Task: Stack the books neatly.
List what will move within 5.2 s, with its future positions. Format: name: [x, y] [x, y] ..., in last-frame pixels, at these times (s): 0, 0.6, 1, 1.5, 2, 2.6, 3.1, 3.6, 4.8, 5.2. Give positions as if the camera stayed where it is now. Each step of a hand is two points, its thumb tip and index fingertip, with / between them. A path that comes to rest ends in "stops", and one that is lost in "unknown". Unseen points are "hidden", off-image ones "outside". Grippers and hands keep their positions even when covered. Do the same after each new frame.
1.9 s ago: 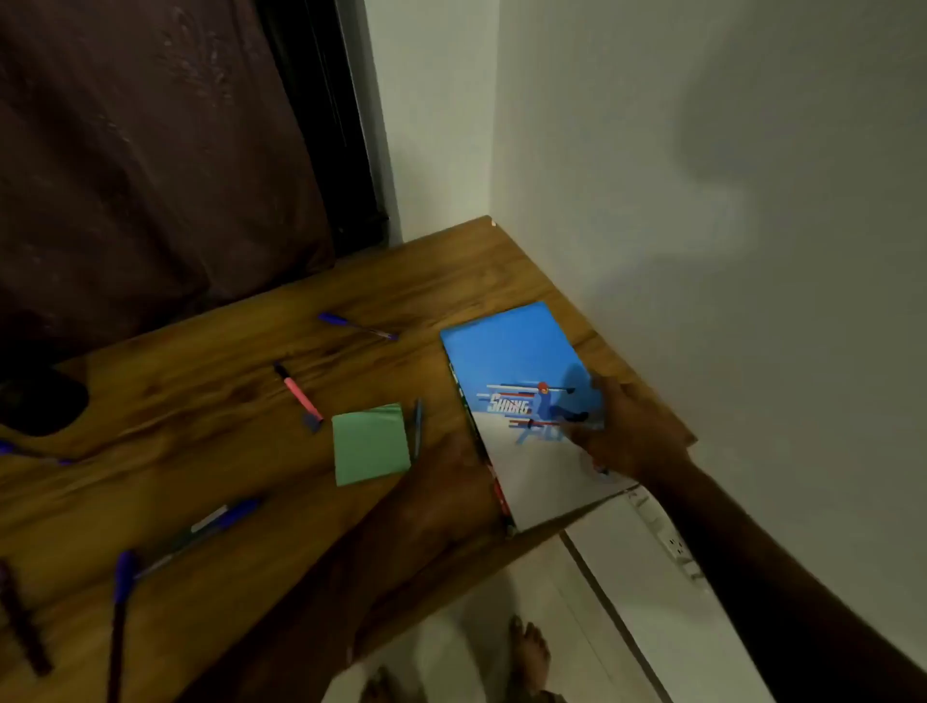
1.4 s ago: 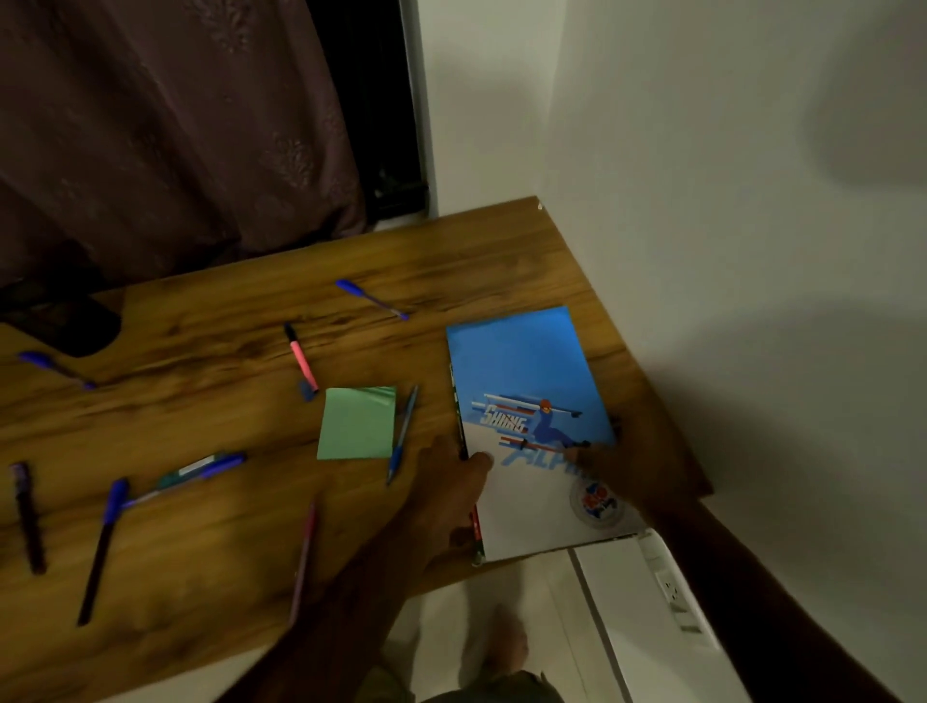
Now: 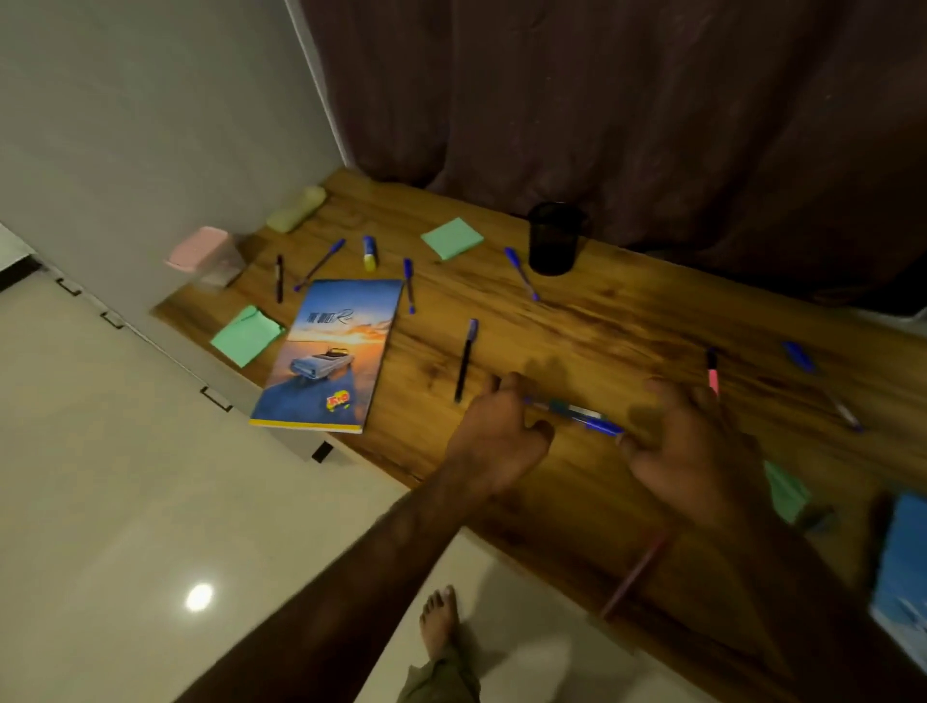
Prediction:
sunset car cover notebook: [332, 354] [301, 338] [310, 343] [305, 335] [405, 320] [882, 519] outside outside outside outside
left hand: [547, 421]/[538, 386] [337, 371]/[327, 350] [281, 386]/[262, 377] [279, 365]/[287, 340] [370, 364]/[383, 350] [728, 486]/[742, 447] outside outside outside/[900, 658] [926, 697]/outside
right hand: [620, 441]/[647, 383] [380, 381]/[401, 351] [345, 393]/[361, 381] [359, 380]/[379, 363] [455, 339]/[471, 328] [916, 521]/outside outside outside outside outside

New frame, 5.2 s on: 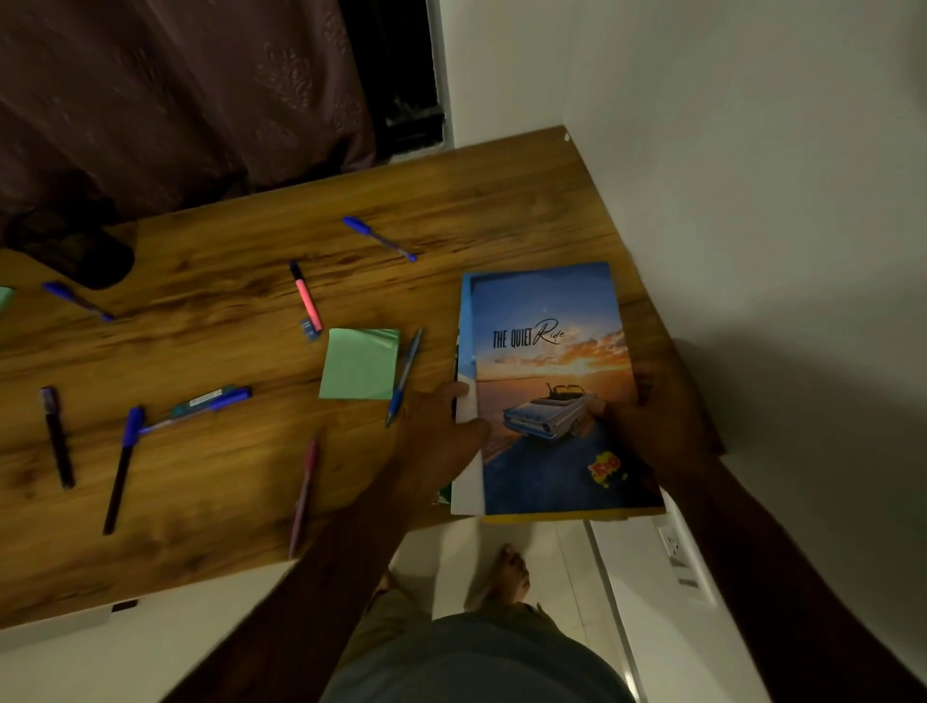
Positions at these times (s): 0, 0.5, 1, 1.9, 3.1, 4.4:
blue and white skiing notebook: [465, 391] [465, 390] [495, 519] hidden hidden hidden
sunset car cover notebook: [556, 388] [558, 386] [508, 389] [482, 390] [483, 507] [497, 500]
green and red WHY book: hidden [449, 434] [602, 416] [585, 407] [497, 393] [499, 385]
left hand: [483, 424]/[479, 387] [475, 412]/[471, 404] [479, 409]/[457, 380] [441, 420]/[435, 396] [425, 395]/[439, 385] [419, 589]/[431, 599]
right hand: [588, 402]/[601, 382] [584, 383]/[591, 346] [591, 402]/[586, 397] [597, 400]/[595, 399] [556, 376]/[550, 384] [606, 530]/[599, 524]

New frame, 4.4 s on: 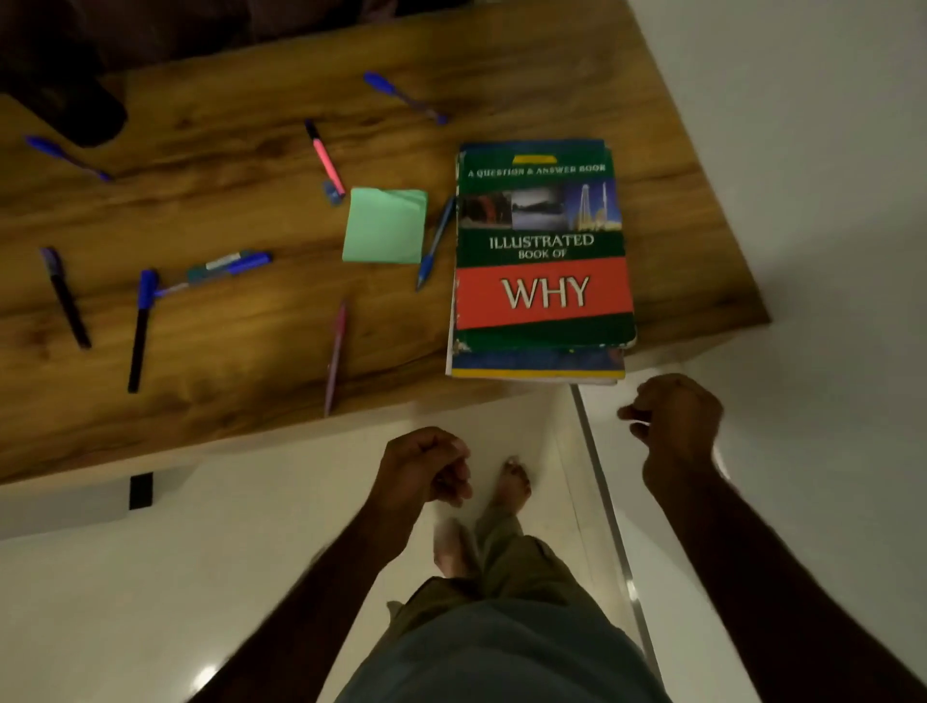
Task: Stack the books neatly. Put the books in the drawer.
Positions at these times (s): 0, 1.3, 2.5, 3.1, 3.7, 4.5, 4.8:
wooden desk drawer: [507, 394] [460, 401] [473, 531] [469, 547] stops
left hand: [455, 450]/[466, 459] [449, 427]/[440, 410] [485, 637]/[478, 617] [496, 660]/[496, 652] outside [476, 356]/[452, 344] [483, 331]/[443, 332]
right hand: [641, 400]/[637, 391] [560, 399]/[566, 378] [612, 604]/[615, 591] [619, 647]/[606, 636] outside/[634, 702] [620, 331]/[608, 332] [595, 321]/[608, 327]

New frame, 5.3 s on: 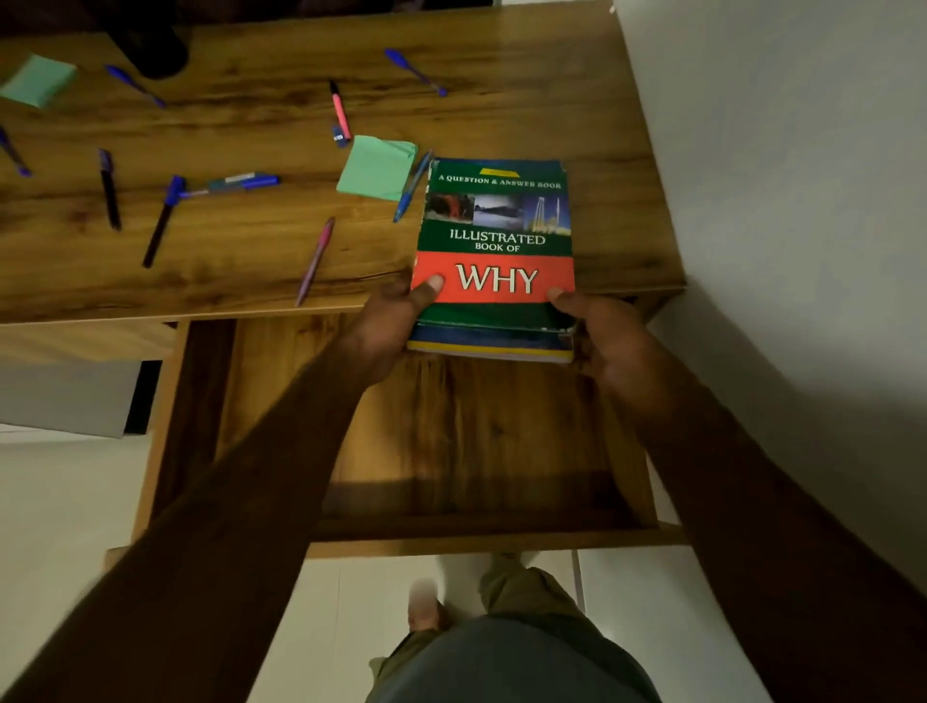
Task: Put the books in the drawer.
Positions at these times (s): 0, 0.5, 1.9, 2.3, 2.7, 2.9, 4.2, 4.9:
sunset car cover notebook: [490, 341] [491, 553] [518, 487] [507, 489] [492, 495] [498, 495] [411, 520] [411, 520]
green and red WHY book: [495, 244] [493, 412] [523, 388] [524, 388] [524, 395] [524, 394] [439, 406] [439, 406]
wooden desk drawer: [406, 435] [406, 435] [406, 435] [406, 435] [406, 435] [406, 435] [393, 435] [379, 418]
left hand: [439, 277]/[445, 281] [429, 448]/[440, 442] [489, 426]/[482, 420] [493, 430]/[481, 426] [495, 435]/[478, 425] [485, 441]/[469, 429] [340, 554]/[363, 531] [344, 494]/[366, 480]
right hand: [544, 296]/[551, 297] [562, 473]/[556, 454] [533, 423]/[569, 422] [525, 436]/[573, 422] [514, 465]/[538, 404] [516, 482]/[535, 417] [413, 565]/[405, 527] [415, 496]/[398, 470]

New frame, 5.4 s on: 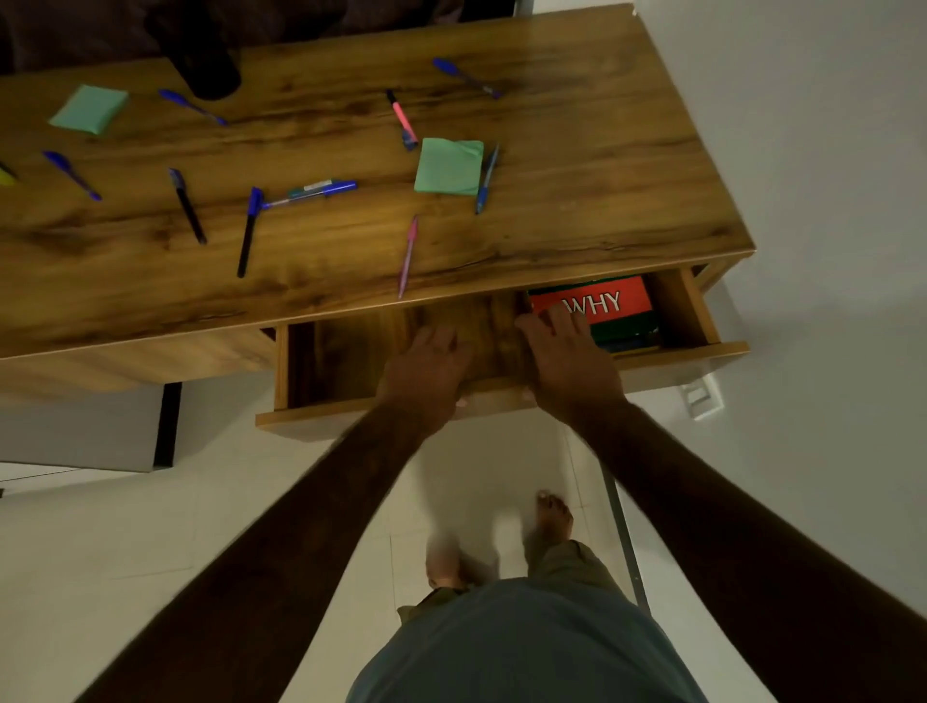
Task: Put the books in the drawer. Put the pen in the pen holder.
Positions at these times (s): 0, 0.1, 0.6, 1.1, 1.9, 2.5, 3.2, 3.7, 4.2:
wooden desk drawer: [495, 355] [493, 351] [490, 331] [489, 320] [487, 321] [491, 324] [491, 324] [491, 324] hidden
slim pink pen: [407, 257] [407, 257] [407, 257] [407, 257] [407, 257] [407, 257] [407, 257] [410, 236] [404, 188]
left hand: [465, 395]/[466, 354] [462, 386]/[462, 332] [448, 330]/[454, 292] [450, 312]/[460, 280] [444, 332]/[456, 299] [449, 332]/[455, 297] [453, 264]/[442, 245] [420, 235]/[391, 217] [419, 186]/[417, 178]
right hand: [531, 385]/[524, 325] [528, 375]/[524, 307] [525, 330]/[515, 276] [509, 307]/[501, 264] [506, 308]/[499, 266] [507, 320]/[496, 271] [487, 260]/[487, 238] [462, 217]/[469, 212] [484, 164]/[489, 163]

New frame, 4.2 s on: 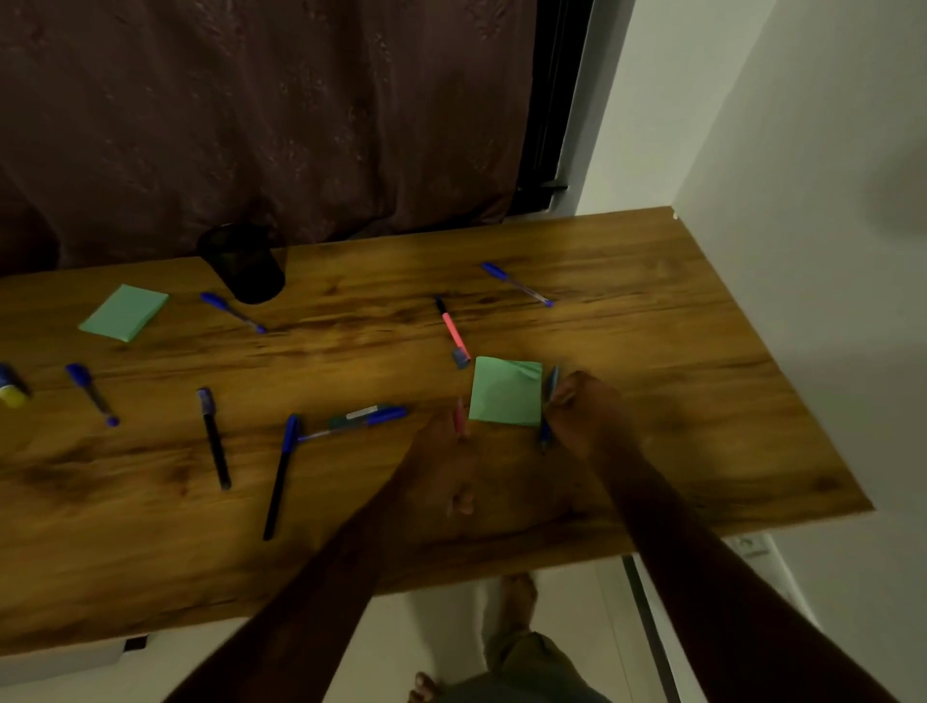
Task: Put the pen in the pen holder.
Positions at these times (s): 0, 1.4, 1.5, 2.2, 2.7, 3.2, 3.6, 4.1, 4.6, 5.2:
slim pink pen: [461, 428] [411, 316] [398, 313] [420, 313] [408, 293] [378, 321] hidden hidden hidden hidden
light blue pen: [549, 404] [424, 323] [410, 317] hidden hidden hidden hidden hidden hidden hidden
bright pink pen with black cap: [452, 329] [452, 329] [451, 327] [431, 319] [418, 329] [393, 329] [337, 358] [259, 397] [295, 451] hidden
clear pen with blue cap: [517, 284] [517, 284] [517, 284] [517, 284] [507, 279] [400, 314] [308, 352] [246, 387] [292, 434] [247, 433]
black pen with blue cap: [281, 477] [281, 477] [281, 477] [281, 477] [281, 477] [281, 477] [281, 477] [281, 477] [298, 501] [281, 466]
left hand: [482, 437]/[478, 421] [427, 341]/[435, 327] [415, 336]/[423, 327] [424, 275]/[452, 289] [435, 300]/[432, 301] [395, 280]/[421, 297] [326, 312]/[325, 333] [277, 394]/[254, 400] [290, 460]/[276, 444] [283, 431]/[282, 436]
right hand: [552, 405]/[555, 400] [459, 303]/[454, 302] [444, 305]/[447, 310] [431, 291]/[428, 287] [509, 286]/[506, 269] [394, 302]/[397, 291] [350, 345]/[343, 331] [350, 423]/[338, 399] [380, 431]/[365, 402] [391, 439]/[366, 407]

